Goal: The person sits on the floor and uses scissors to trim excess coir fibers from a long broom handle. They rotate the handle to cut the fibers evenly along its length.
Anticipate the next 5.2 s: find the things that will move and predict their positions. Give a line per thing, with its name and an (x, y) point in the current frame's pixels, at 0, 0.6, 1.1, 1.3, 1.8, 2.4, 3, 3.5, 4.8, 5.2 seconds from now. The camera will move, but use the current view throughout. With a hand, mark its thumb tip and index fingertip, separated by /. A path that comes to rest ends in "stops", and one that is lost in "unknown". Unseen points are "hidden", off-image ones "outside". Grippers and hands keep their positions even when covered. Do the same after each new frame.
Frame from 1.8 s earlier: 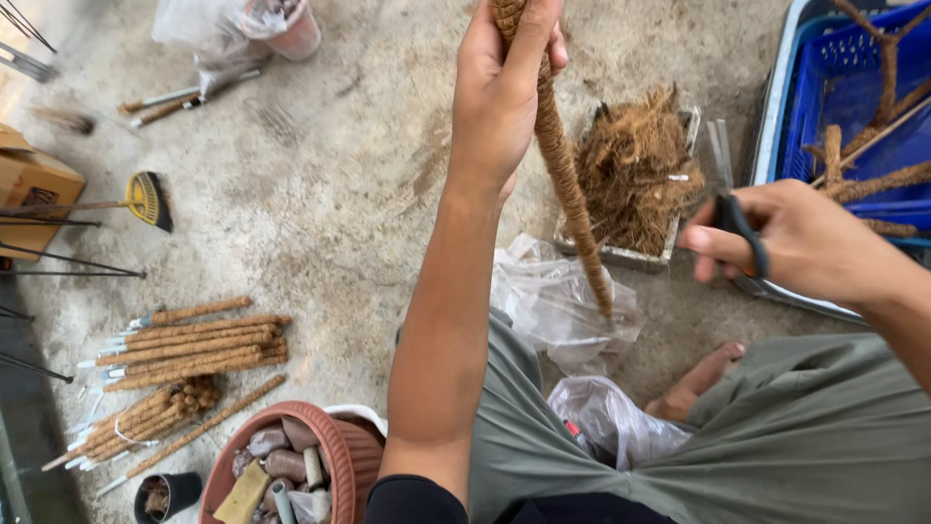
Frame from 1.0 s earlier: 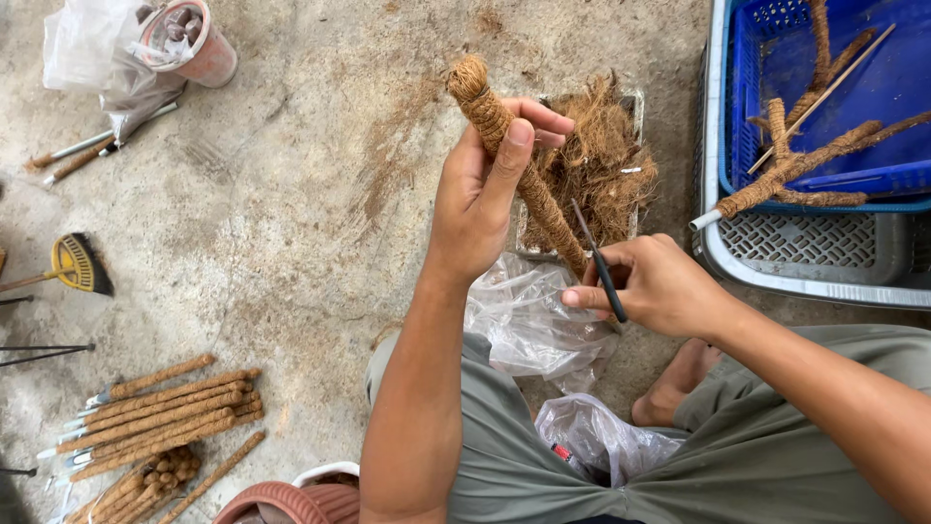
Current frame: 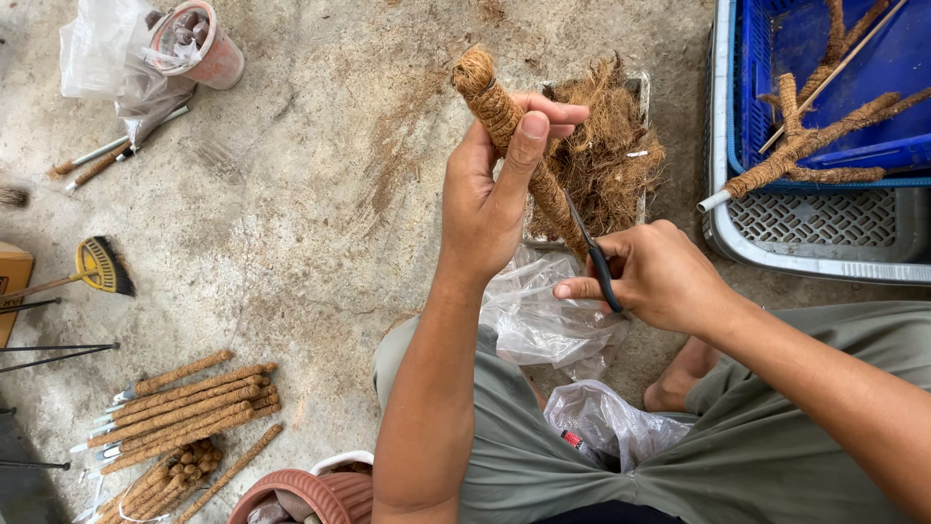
coir-wrapped pole: (535, 178) (533, 197) (543, 208) (546, 211) (545, 218) (557, 215) (548, 215) (551, 220) (555, 221) (566, 217)
black-handled scissors: (594, 252) (584, 250) (582, 222) (600, 202) (579, 242) (581, 229) (582, 239) (588, 227) (579, 219) (589, 213)
left hand: (533, 125)/(559, 126) (464, 136)/(520, 96) (467, 139)/(533, 111) (479, 162)/(534, 124) (494, 166)/(540, 151) (492, 161)/(551, 118) (510, 154)/(541, 116) (508, 154)/(537, 104) (510, 164)/(532, 71) (516, 151)/(533, 62)
right hand: (557, 299)/(618, 300) (544, 310)/(608, 297) (545, 286)/(609, 273) (549, 277)/(606, 270) (538, 312)/(606, 297) (538, 301)/(594, 286) (529, 320)/(564, 260) (534, 297)/(578, 277) (535, 299)/(599, 264) (551, 289)/(613, 264)

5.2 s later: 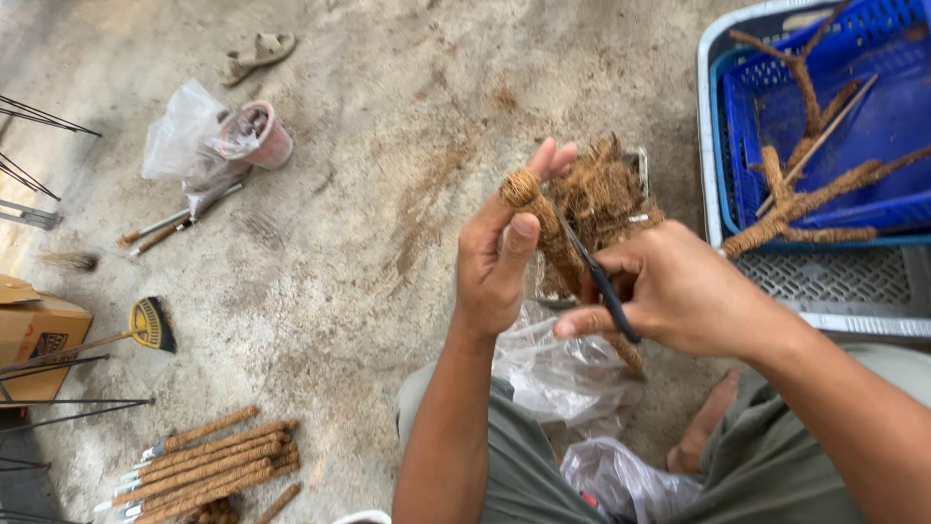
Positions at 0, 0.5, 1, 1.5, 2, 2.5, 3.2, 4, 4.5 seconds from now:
coir-wrapped pole: (570, 269) (577, 227) (595, 243) (627, 224) (632, 234) (618, 234) (610, 259) (582, 222) (565, 281)
black-handled scissors: (594, 269) (695, 233) (640, 256) (720, 131) (755, 79) (756, 64) (727, 108) (615, 272) (623, 308)
left hand: (528, 217)/(542, 152) (589, 224)/(593, 194) (601, 228)/(604, 204) (640, 219)/(632, 182) (651, 224)/(641, 177) (638, 224)/(616, 179) (655, 222)/(618, 181) (625, 208)/(581, 213) (560, 257)/(555, 215)
right hand: (562, 334)/(617, 314) (646, 279)/(648, 252) (607, 307)/(640, 274) (786, 119)/(813, 90) (844, 48)/(851, 18) (768, 61)/outside (816, 86)/(843, 73) (572, 309)/(598, 317) (576, 347)/(596, 339)

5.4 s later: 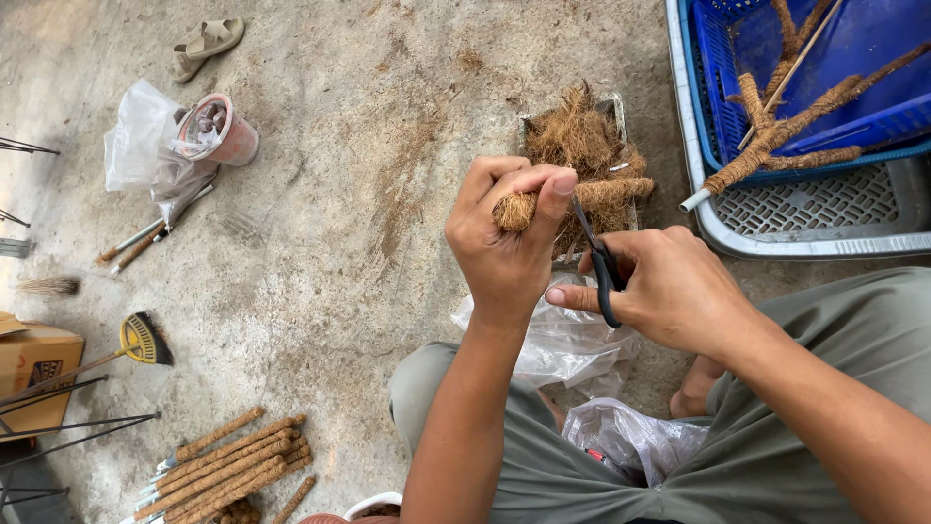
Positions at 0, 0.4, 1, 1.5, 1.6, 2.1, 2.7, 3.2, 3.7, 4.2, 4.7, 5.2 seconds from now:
coir-wrapped pole: (579, 199) (591, 201) (586, 200) (593, 208) (597, 213) (597, 221) (581, 210) (571, 212) (575, 204) (581, 208) (590, 198) (588, 216)
black-handled scissors: (596, 255) (608, 259) (607, 263) (632, 256) (633, 254) (656, 245) (616, 264) (638, 262) (617, 268) (637, 275) (624, 270) (631, 270)
left hand: (573, 179)/(559, 168) (584, 190)/(572, 180) (573, 192)/(564, 178) (578, 201)/(579, 191) (587, 211)/(588, 201) (578, 235)/(589, 215) (560, 203)/(568, 195) (537, 224)/(551, 189) (526, 248)/(540, 210) (519, 272)/(543, 238) (548, 249)/(547, 259) (458, 284)/(519, 278)
right hand: (547, 304)/(604, 293) (560, 309)/(657, 316) (566, 310)/(630, 314) (596, 307)/(662, 305) (596, 303)/(671, 300) (621, 296)/(695, 299) (579, 308)/(598, 275) (595, 304)/(645, 305) (580, 305)/(643, 311) (596, 302)/(666, 314) (592, 290)/(644, 299) (603, 314)/(673, 305)

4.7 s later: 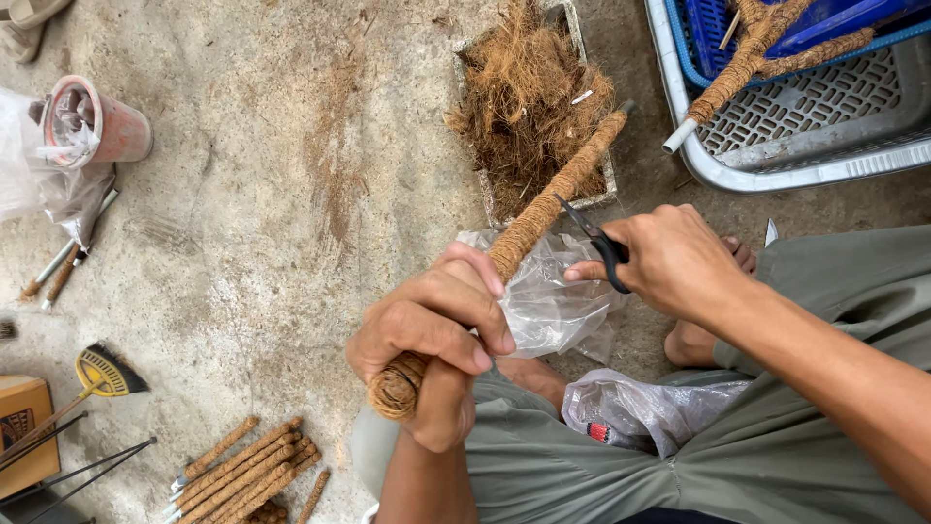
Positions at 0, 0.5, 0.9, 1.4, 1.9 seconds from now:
coir-wrapped pole: (521, 237) (527, 255) (538, 249) (520, 247) (467, 242)
black-handled scissors: (598, 239) (607, 235) (592, 240) (605, 246) (635, 198)
left hand: (474, 335)/(476, 353) (351, 445)/(452, 355) (391, 397)/(440, 354) (339, 370)/(393, 343) (217, 373)/(307, 319)
right hand: (563, 276)/(628, 267) (582, 298)/(664, 269) (574, 300)/(642, 270) (578, 302)/(650, 287) (603, 243)/(671, 251)

